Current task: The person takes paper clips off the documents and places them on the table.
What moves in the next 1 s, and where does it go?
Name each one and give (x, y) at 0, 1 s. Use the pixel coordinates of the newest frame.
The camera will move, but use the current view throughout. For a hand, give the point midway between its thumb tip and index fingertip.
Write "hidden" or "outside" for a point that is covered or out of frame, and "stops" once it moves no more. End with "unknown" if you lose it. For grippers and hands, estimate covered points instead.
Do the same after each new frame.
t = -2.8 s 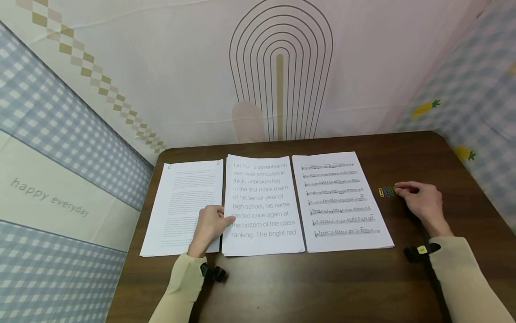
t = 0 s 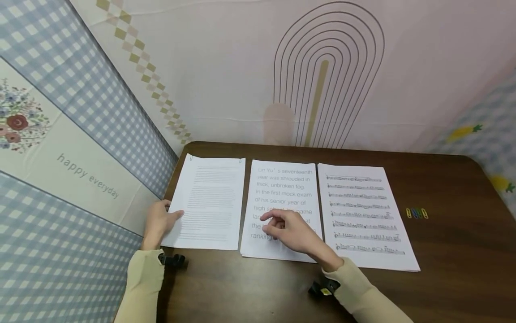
green paper clip: (241, 161) (251, 135)
green paper clip: (191, 158) (173, 129)
right hand: (264, 225) (286, 202)

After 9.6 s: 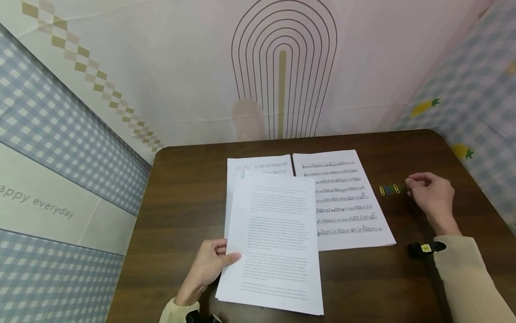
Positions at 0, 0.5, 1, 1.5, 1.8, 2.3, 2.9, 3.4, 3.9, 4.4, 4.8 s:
green paper clip: (243, 174) (245, 175) (250, 177) (252, 180) (250, 179) (248, 181) (248, 180) (249, 180) (251, 179) stops
left hand: (242, 252) (243, 252) (245, 257) (245, 260) (244, 261) (244, 261) (244, 261) (246, 261) stops
right hand: (409, 178) (357, 166) (294, 171) (261, 178) (253, 180) (250, 181) (249, 181) (250, 181) (252, 179) stops

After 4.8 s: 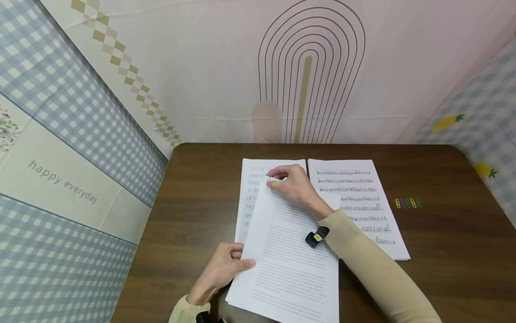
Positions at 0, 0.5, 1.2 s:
small-print document stack: (289, 248) (286, 248) (264, 237)
green paper clip: (268, 179) (277, 171) (310, 171)
left hand: (258, 259) (254, 261) (233, 248)
right hand: (269, 180) (280, 172) (311, 171)

